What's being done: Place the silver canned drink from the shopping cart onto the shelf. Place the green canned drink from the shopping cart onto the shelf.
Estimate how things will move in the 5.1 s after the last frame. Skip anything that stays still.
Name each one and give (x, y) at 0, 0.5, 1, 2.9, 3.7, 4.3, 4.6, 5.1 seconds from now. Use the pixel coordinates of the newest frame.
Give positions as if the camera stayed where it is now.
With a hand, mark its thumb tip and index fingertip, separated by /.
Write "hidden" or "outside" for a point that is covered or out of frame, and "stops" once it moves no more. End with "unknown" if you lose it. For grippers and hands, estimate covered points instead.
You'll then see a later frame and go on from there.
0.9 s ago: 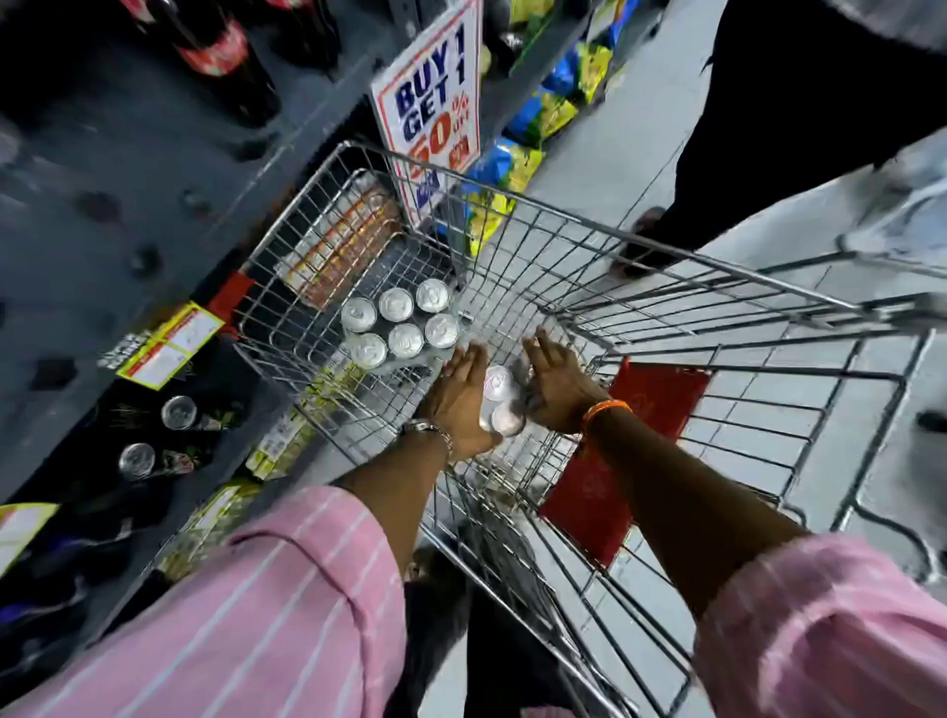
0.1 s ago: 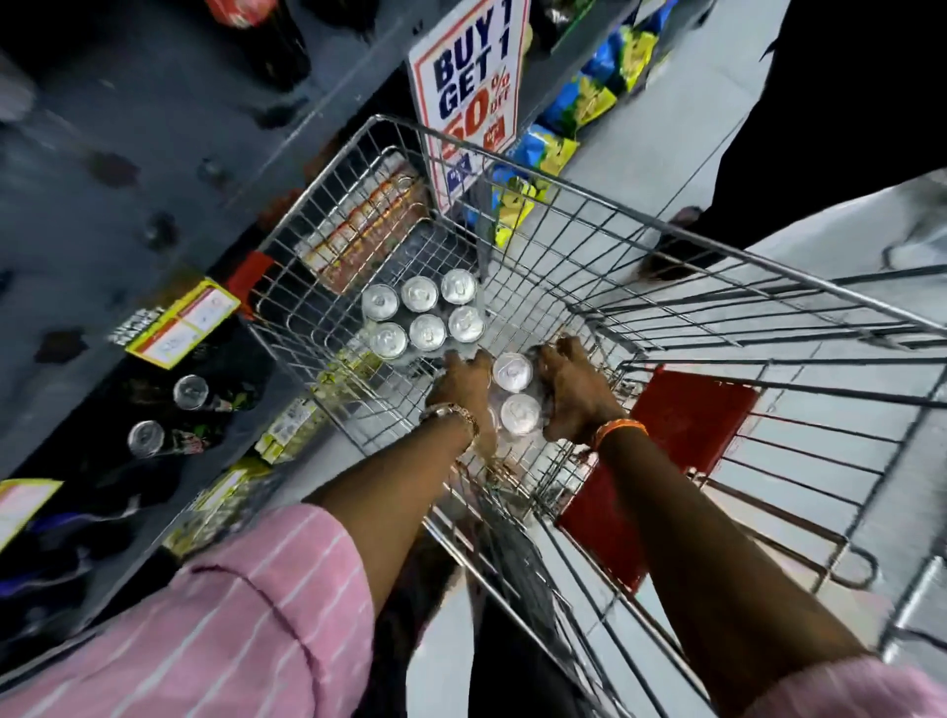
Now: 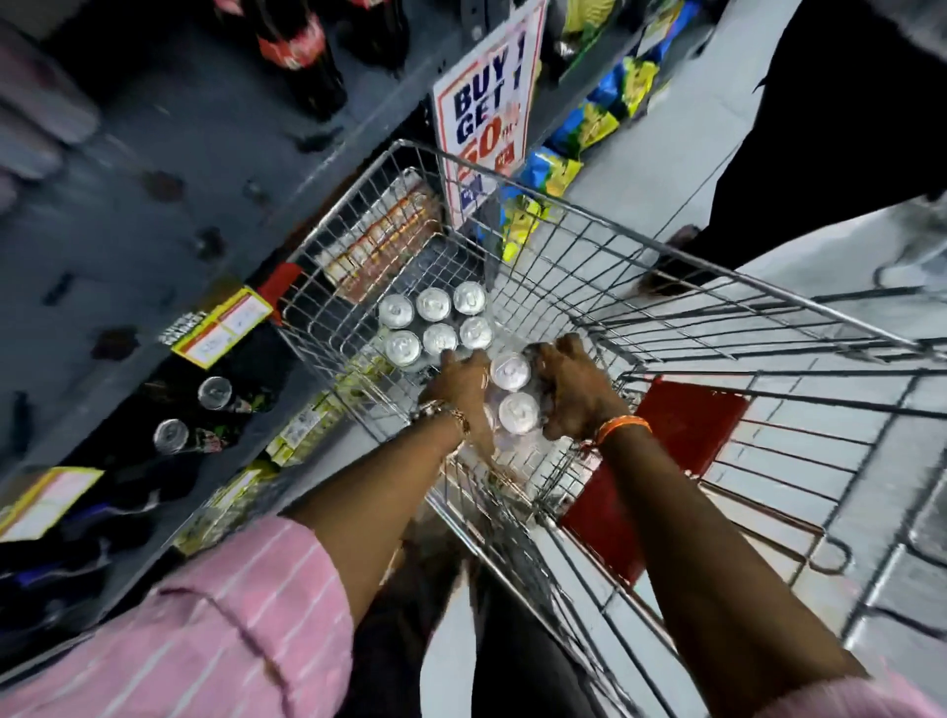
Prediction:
six-pack of silver cans: (512, 398) (361, 298) (59, 207) stops
six-pack of green cans: (435, 326) (435, 326) (435, 326) (439, 323) (157, 436) outside outside outside
left hand: (504, 390)/(468, 357) (323, 390)/(305, 239) outside (408, 327)/(398, 323) outside/(38, 466) outside outside outside
right hand: (547, 433)/(531, 351) (416, 310)/(369, 204) (99, 221)/outside (478, 321)/(477, 332) (247, 295)/(321, 324) outside outside outside

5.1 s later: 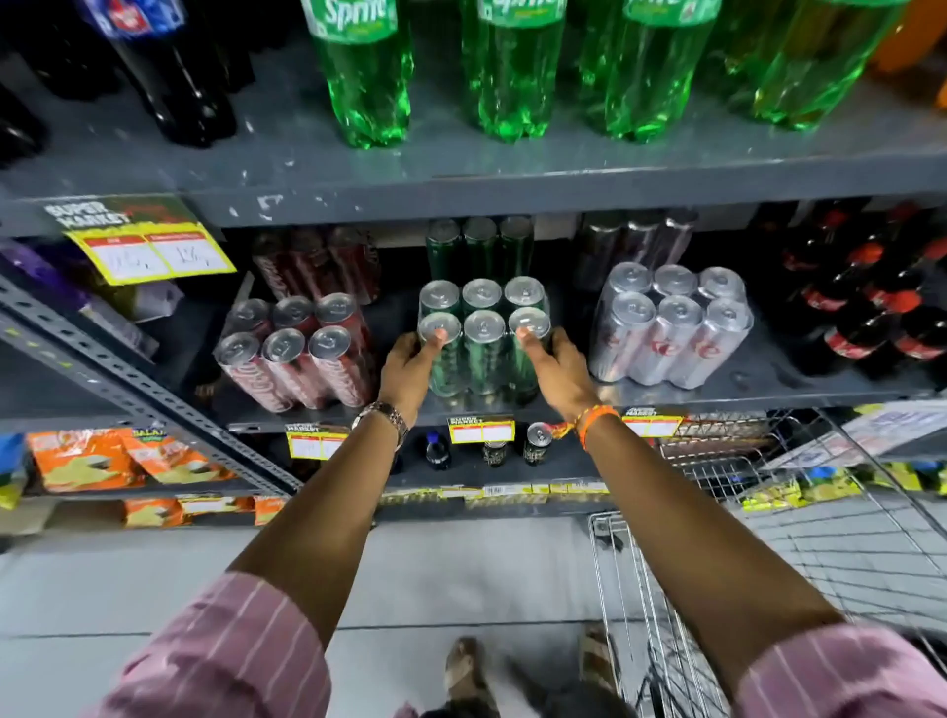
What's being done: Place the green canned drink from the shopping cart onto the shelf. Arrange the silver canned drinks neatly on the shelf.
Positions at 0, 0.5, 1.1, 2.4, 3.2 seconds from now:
left hand: (444, 329)/(438, 341) (446, 332)/(439, 340) (445, 334)/(432, 336) (652, 315)/(623, 337) (656, 316)/(627, 331)
right hand: (522, 328)/(533, 347) (527, 328)/(534, 344) (531, 330)/(540, 341) (732, 306)/(719, 318) (731, 307)/(723, 313)

